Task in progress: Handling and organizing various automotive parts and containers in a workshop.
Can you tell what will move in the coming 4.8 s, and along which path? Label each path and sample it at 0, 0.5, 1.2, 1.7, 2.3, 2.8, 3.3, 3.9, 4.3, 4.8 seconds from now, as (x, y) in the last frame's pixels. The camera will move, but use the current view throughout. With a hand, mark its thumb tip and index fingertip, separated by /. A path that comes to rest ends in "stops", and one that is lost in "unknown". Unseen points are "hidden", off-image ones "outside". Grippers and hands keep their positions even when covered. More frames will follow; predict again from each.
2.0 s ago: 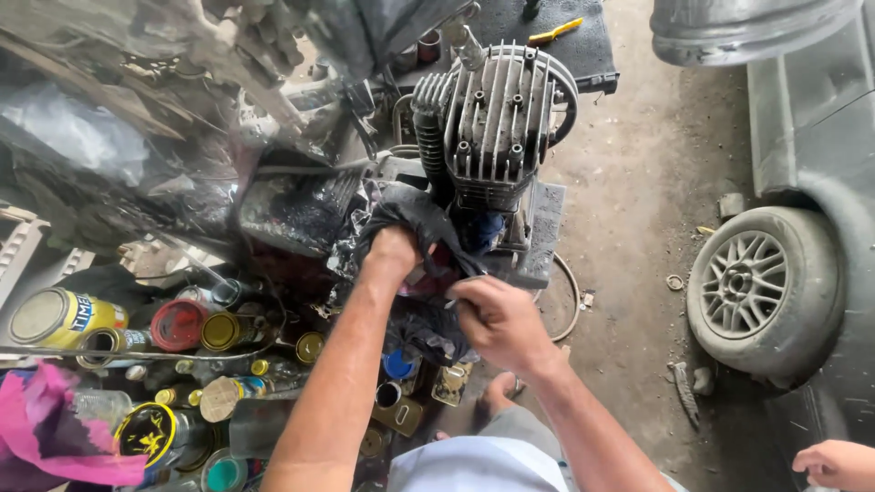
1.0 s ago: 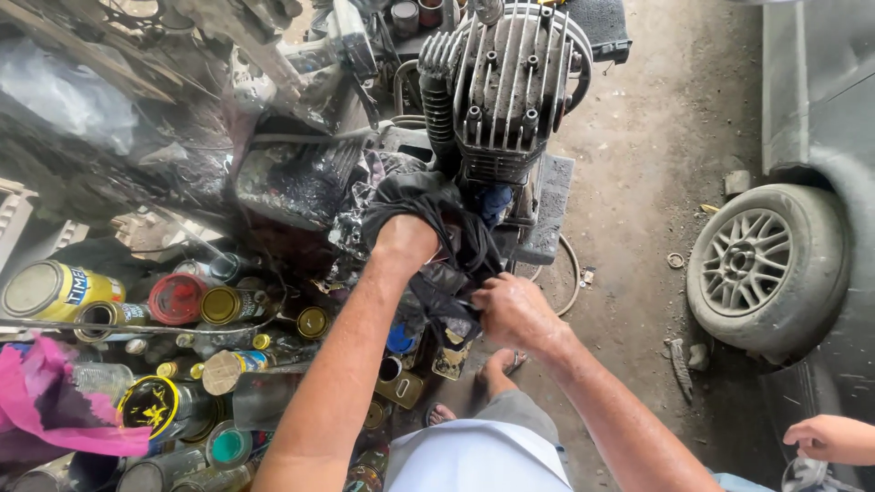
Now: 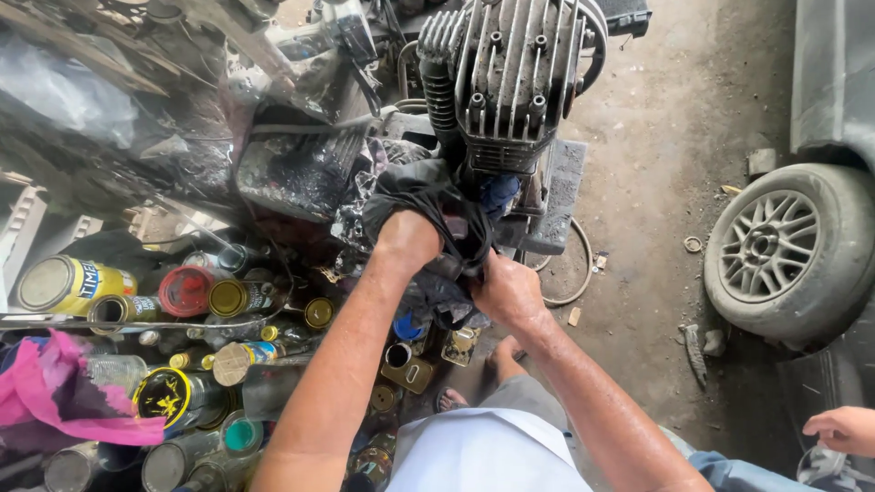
small white bottle with red label: hidden (502, 262) (469, 269) (550, 241) (567, 244) (473, 274) (488, 270) (488, 273) (482, 291) hidden
left hand: (435, 230)/(438, 220) (440, 208)/(437, 190) (441, 212)/(434, 192) (433, 214)/(426, 194) (437, 222)/(428, 186) (440, 234)/(439, 225) (454, 284)/(456, 270) (460, 301)/(443, 272) (429, 300)/(425, 244) (429, 299)/(424, 241)
right hand: (473, 284)/(482, 257) (520, 269)/(500, 263) (480, 284)/(483, 264) (549, 268)/(563, 244) (598, 259)/(578, 264) (467, 289)/(475, 268) (488, 284)/(507, 273) (487, 288)/(507, 280) (485, 299)/(499, 288) (457, 309)/(450, 300)

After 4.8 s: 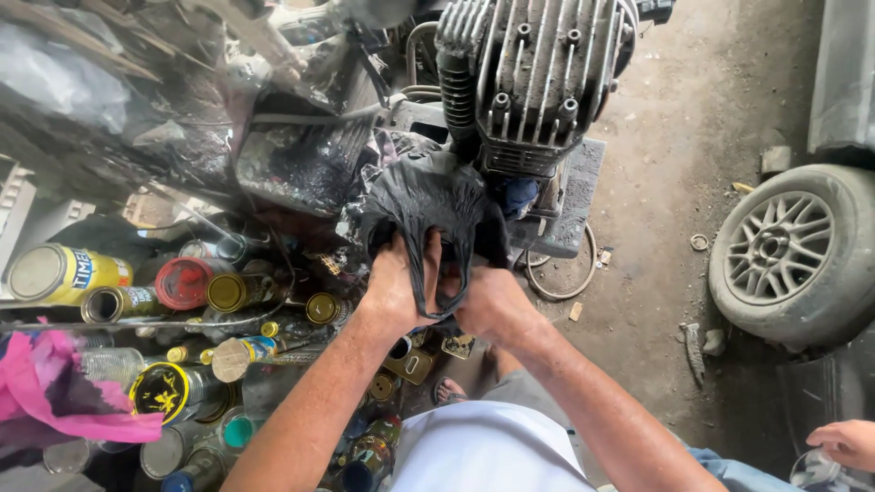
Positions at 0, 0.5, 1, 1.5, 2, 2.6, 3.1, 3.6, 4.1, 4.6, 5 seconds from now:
black plastic bag: (435, 225) (442, 223) (441, 214) (438, 212) (438, 214) (439, 224) (443, 223) (442, 218) (450, 211) (447, 219) (439, 211)
small grey bottle: hidden hidden hidden (489, 259) (485, 260) (492, 273) (499, 284) (500, 282) (501, 280) (502, 278) (550, 247)
left hand: (432, 286)/(426, 225) (437, 301)/(429, 227) (432, 288)/(429, 226) (451, 275)/(438, 235) (436, 271)/(437, 227) (423, 276)/(433, 224) (425, 277)/(434, 223) (435, 275)/(440, 225) (437, 292)/(417, 261) (430, 271)/(433, 229) (439, 275)/(421, 263)
right hand: (460, 296)/(454, 287) (488, 313)/(486, 312) (463, 282)/(466, 270) (484, 280)/(487, 248) (489, 275)/(488, 245) (494, 313)/(492, 295) (504, 303)/(507, 281) (479, 280)/(487, 269) (493, 267)/(502, 253) (508, 285)/(514, 256) (564, 278)/(574, 232)

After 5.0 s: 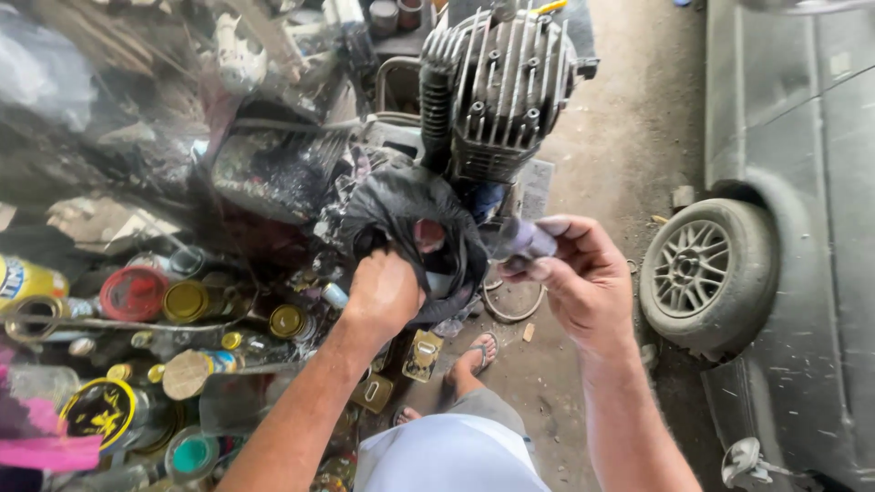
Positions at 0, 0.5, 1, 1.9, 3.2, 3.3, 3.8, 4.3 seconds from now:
small grey bottle: (526, 242) (645, 194) (445, 332) (358, 431) (219, 471) (210, 471) (189, 464) (197, 444)
small black bottle cap: (492, 241) (644, 162) hidden hidden (238, 451) (250, 436) (251, 425) (256, 402)
left hand: (417, 292)/(399, 281) (418, 304)/(402, 284) (444, 357)/(450, 316) (372, 440)/(339, 422) (226, 490)/(207, 465) (221, 485)/(199, 457) (202, 472)/(176, 444) (201, 455)/(182, 428)
right hand: (540, 267)/(545, 229) (706, 215)/(642, 198) (470, 340)/(452, 333) (359, 419)/(362, 399) (252, 458)/(229, 441) (263, 446)/(246, 424) (260, 437)/(247, 420) (258, 432)/(252, 408)

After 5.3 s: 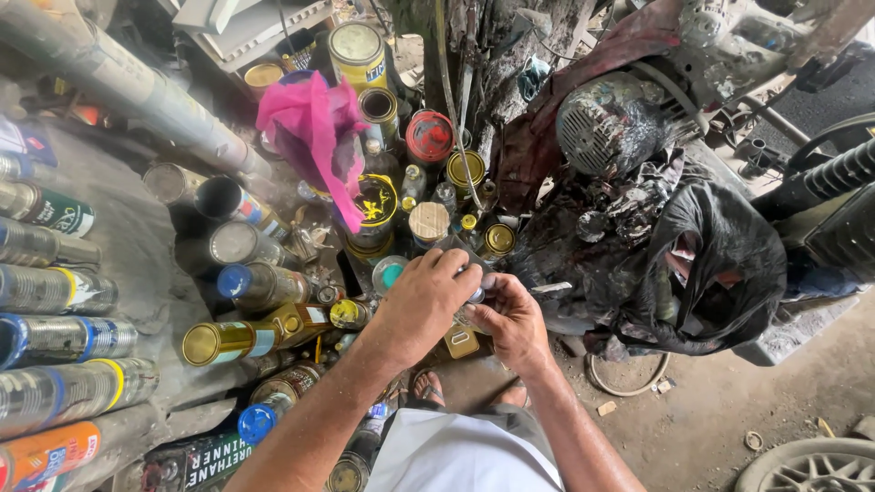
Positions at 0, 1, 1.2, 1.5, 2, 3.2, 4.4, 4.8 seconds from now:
small grey bottle: (476, 292) (478, 290) (479, 289) (473, 283) (466, 301) (464, 306) stops
small black bottle cap: (488, 284) (487, 288) (487, 289) (487, 291) (488, 298) (478, 305) (499, 298) hidden
left hand: (458, 301)/(472, 277) (466, 299)/(477, 281) (464, 293)/(477, 274) (464, 295)/(476, 264) (472, 319)/(473, 284) stops
right hand: (470, 308)/(478, 287) (473, 303)/(479, 283) (475, 303)/(480, 284) (482, 304)/(489, 283) (495, 310)/(491, 282) (487, 312)/(475, 289) (499, 313)/(499, 287) (488, 313)/(473, 292)

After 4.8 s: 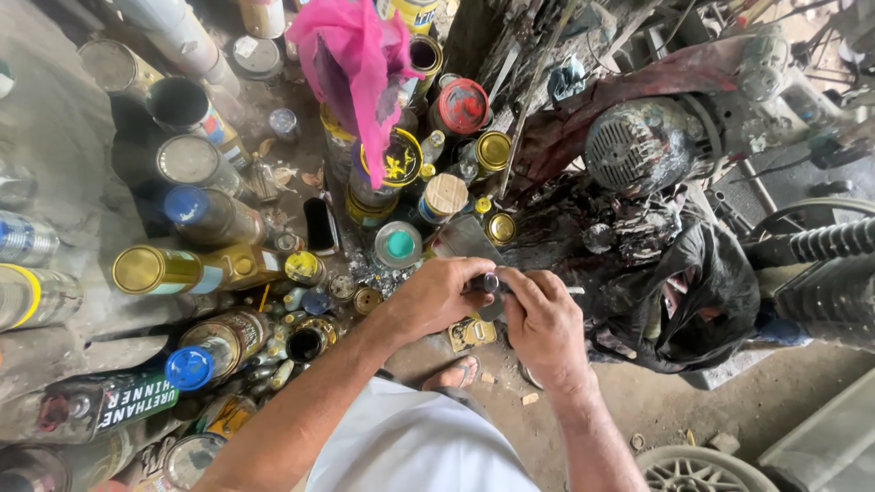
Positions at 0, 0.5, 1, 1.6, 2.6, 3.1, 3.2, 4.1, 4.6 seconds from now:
small grey bottle: (483, 283) (488, 278) (484, 276) (487, 275) (453, 261) (453, 262) (450, 254) (482, 271) (481, 269)
small black bottle cap: hidden hidden hidden (515, 280) (505, 267) (491, 261) (496, 252) (511, 273) (498, 269)
left hand: (490, 297)/(495, 266) (491, 298)/(496, 269) (485, 295)/(489, 269) (488, 292)/(494, 264) (455, 275)/(459, 248) (455, 277)/(456, 246) (454, 277)/(455, 245) (483, 285)/(485, 254) (486, 287)/(488, 258)
right hand: (509, 291)/(501, 266) (515, 284)/(511, 262) (511, 287)/(506, 263) (510, 295)/(518, 270) (499, 276)/(506, 251) (489, 269)/(487, 243) (492, 269)/(492, 241) (512, 286)/(512, 258) (508, 283)/(496, 255)

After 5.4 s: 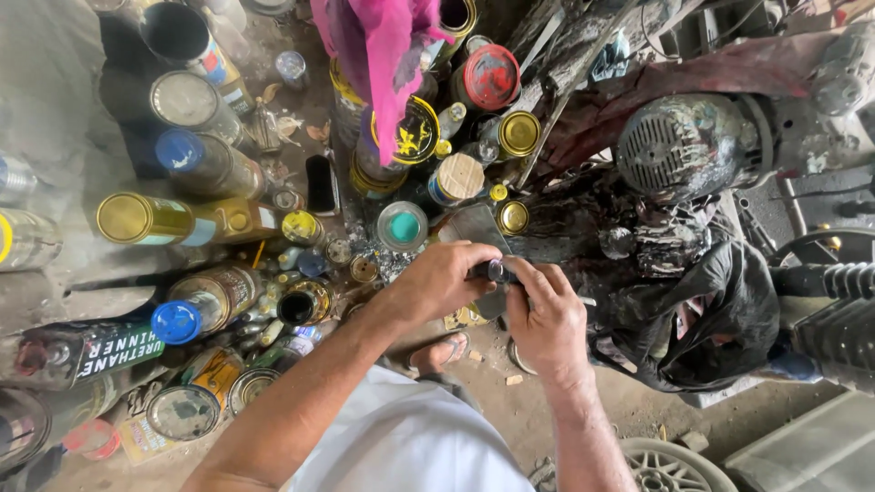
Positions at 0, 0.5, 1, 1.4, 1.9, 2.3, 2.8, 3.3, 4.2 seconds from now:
small grey bottle: (489, 269) (493, 267) (495, 272) (491, 273) (486, 269) (458, 262) (445, 263) (462, 269) (456, 281)
small black bottle cap: (510, 273) (517, 272) (529, 277) (526, 274) (522, 272) (532, 266) (534, 281) (542, 291) (503, 294)
left hand: (494, 289)/(500, 256) (492, 292)/(497, 261) (494, 291)/(501, 257) (495, 291)/(500, 258) (487, 289)/(496, 258) (462, 284)/(467, 253) (448, 281)/(452, 250) (466, 287)/(471, 254) (461, 299)/(470, 265)
right hand: (515, 287)/(509, 260) (521, 286)/(519, 263) (524, 291)/(534, 269) (524, 287)/(517, 267) (516, 289)/(526, 264) (526, 272)/(534, 247) (526, 293)/(541, 271) (534, 308)/(551, 281) (498, 306)/(507, 281)

